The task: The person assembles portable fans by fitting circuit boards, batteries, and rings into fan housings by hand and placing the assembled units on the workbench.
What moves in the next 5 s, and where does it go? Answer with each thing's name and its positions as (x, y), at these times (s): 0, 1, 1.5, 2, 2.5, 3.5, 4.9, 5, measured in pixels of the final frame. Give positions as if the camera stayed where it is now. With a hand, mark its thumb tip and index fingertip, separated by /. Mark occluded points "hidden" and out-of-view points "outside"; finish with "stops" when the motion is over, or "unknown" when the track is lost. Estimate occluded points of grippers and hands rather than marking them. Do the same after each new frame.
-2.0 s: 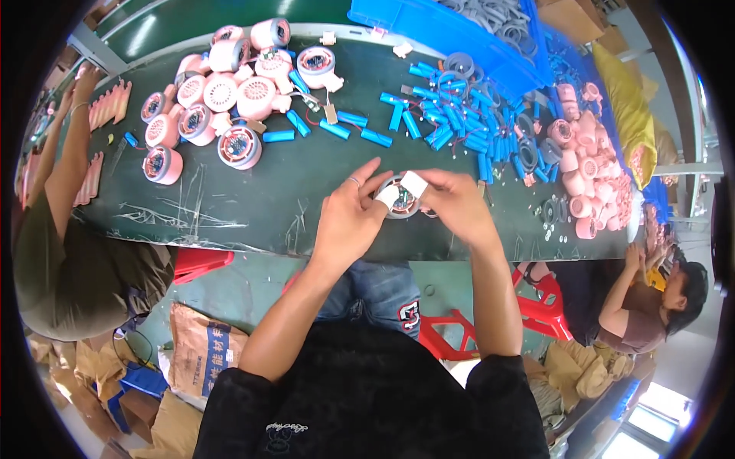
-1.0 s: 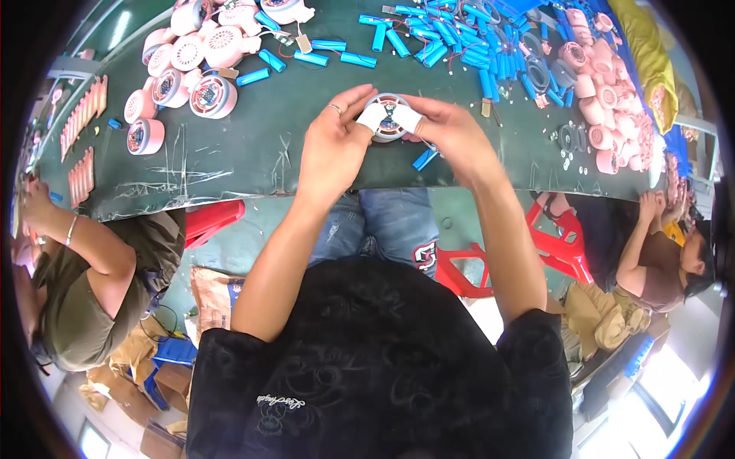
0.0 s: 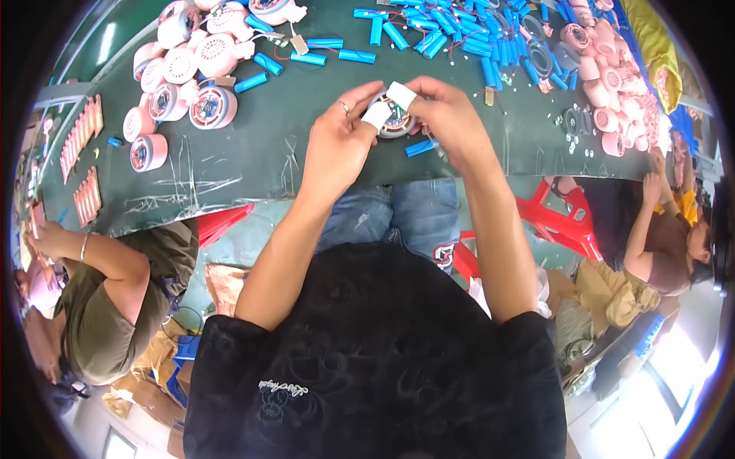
pink fan housing with gray ring and wired battery: (393, 115) (432, 104) (302, 123) (158, 170) (146, 154) stops
pink fan housing with circuit board: (574, 37) (574, 37) (574, 37) (574, 37) (571, 40) hidden (404, 125) (405, 127)
left hand: (374, 122)/(377, 88) (416, 66)/(394, 77) (313, 129)/(298, 100) (170, 161)/(145, 167) (200, 168)/(161, 159) unknown
right hand: (402, 100)/(395, 100) (451, 81)/(440, 78) (542, 116)/(544, 99) (586, 97)/(591, 73) (574, 46)/(563, 27) (576, 48)/(567, 27) (441, 146)/(423, 94) (482, 131)/(482, 92)

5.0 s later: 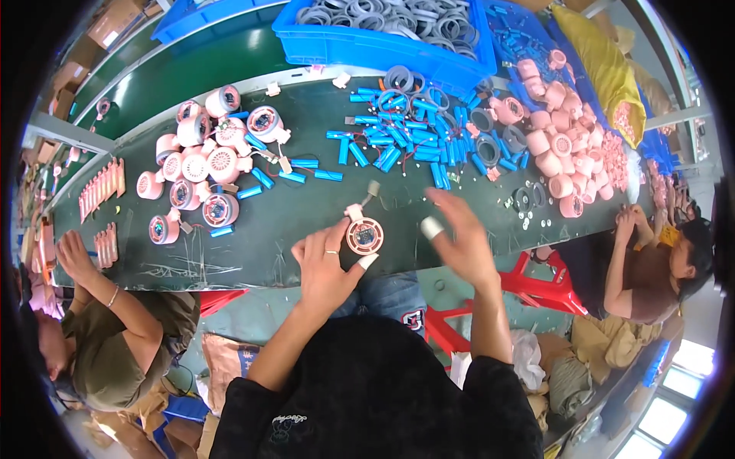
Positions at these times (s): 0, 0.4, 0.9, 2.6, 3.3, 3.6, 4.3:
pink fan housing with circuit board: (364, 235) (374, 240) (374, 240) (374, 240) (374, 240) (374, 240) (341, 211)
blue cylindrical battery: (436, 176) (436, 176) (436, 176) (410, 228) (409, 229) (406, 226) (418, 232)
left hand: (368, 260)/(347, 216) (364, 204)/(354, 175) (365, 197)/(373, 183) (380, 203)/(386, 192) (377, 209)/(386, 194) (377, 208)/(385, 191) (350, 241)/(358, 192)
right hand: (434, 228)/(432, 195) (461, 216)/(470, 202) (443, 201)/(438, 189) (399, 204)/(396, 200) (399, 203)/(394, 200) (396, 199)/(392, 197) (443, 176)/(442, 163)

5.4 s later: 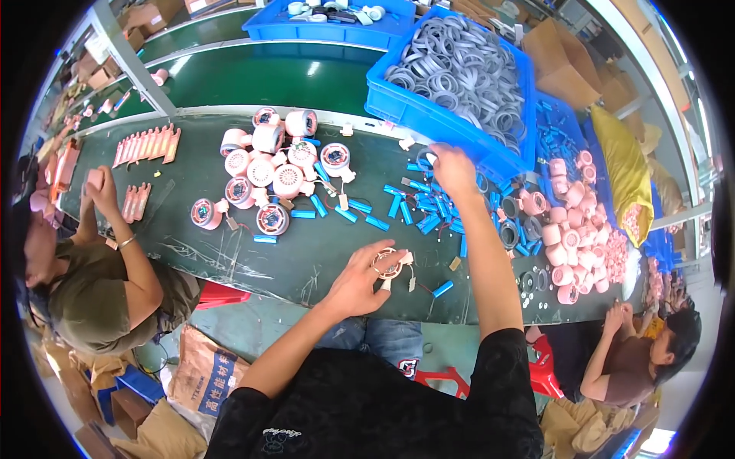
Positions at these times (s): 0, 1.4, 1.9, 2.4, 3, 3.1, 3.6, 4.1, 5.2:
pink fan housing with circuit board: (387, 263) (384, 260) (381, 257) (383, 258) (384, 258) (386, 258) (388, 259) (383, 267) (382, 281)
gray plastic ring: (427, 158) (442, 261) (397, 261) (393, 262) (384, 257) stops
left hand: (385, 287)/(405, 253) (388, 282)/(385, 236) (380, 282)/(383, 239) (382, 282)/(383, 239) (379, 279)/(377, 229) (374, 284)/(380, 232) (378, 267)/(382, 237) (367, 257)/(372, 241) (370, 272)/(380, 259)
right hand: (442, 161)/(434, 150) (426, 286)/(444, 236) (393, 285)/(404, 241) (392, 282)/(401, 245) (390, 273)/(396, 246) (394, 273)/(395, 243) (402, 260)/(402, 244) (399, 246)/(399, 252) (394, 277)/(389, 258)

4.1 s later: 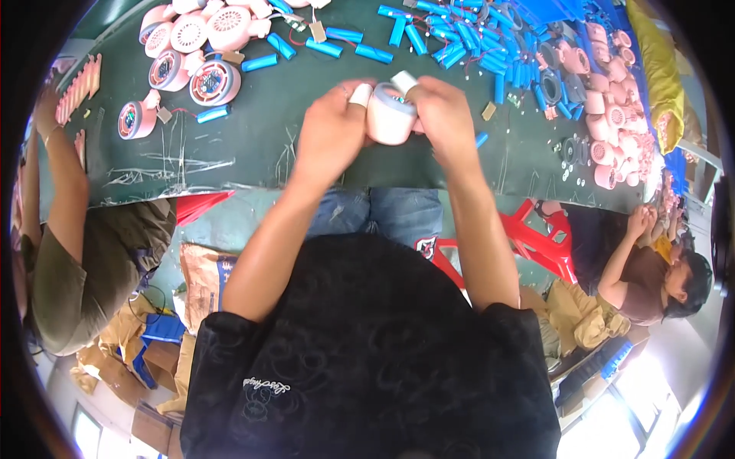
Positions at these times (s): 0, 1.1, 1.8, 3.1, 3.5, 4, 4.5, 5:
pink fan housing with circuit board: (390, 118) (394, 136) (394, 136) (380, 122) (380, 122) (389, 120) stops
gray plastic ring: (394, 100) (397, 98) (446, 145) (403, 121) (400, 122) stops
left hand: (365, 107)/(369, 85) (372, 125)/(387, 104) (417, 167)/(448, 108) (381, 146)/(384, 95) (377, 146)/(380, 95) (382, 139)/(384, 95) (384, 145)/(387, 96) (399, 150)/(398, 97)
right hand: (408, 89)/(409, 98) (408, 131)/(400, 102) (449, 189)/(439, 135) (394, 151)/(414, 95) (397, 151)/(411, 95) (396, 145)/(404, 96) (417, 120)/(401, 95) (429, 109)/(420, 86)

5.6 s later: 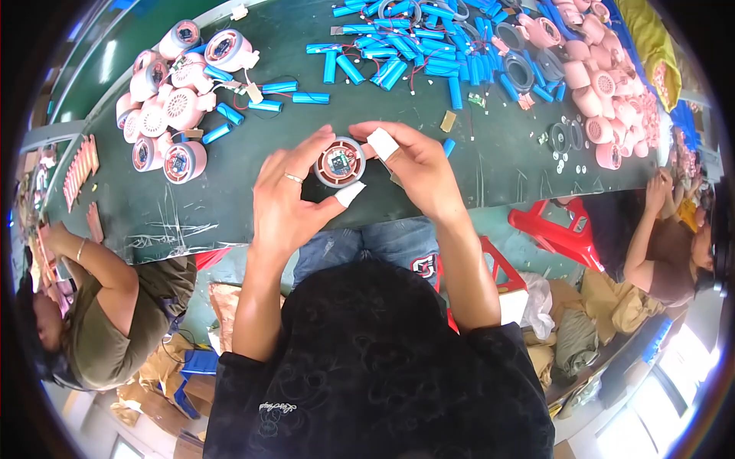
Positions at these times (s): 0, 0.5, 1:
left hand: (350, 187)/(333, 136) (348, 186)/(331, 137) (336, 174)/(321, 136)
right hand: (379, 142)/(361, 129) (375, 143)/(359, 130) (361, 151)/(348, 132)

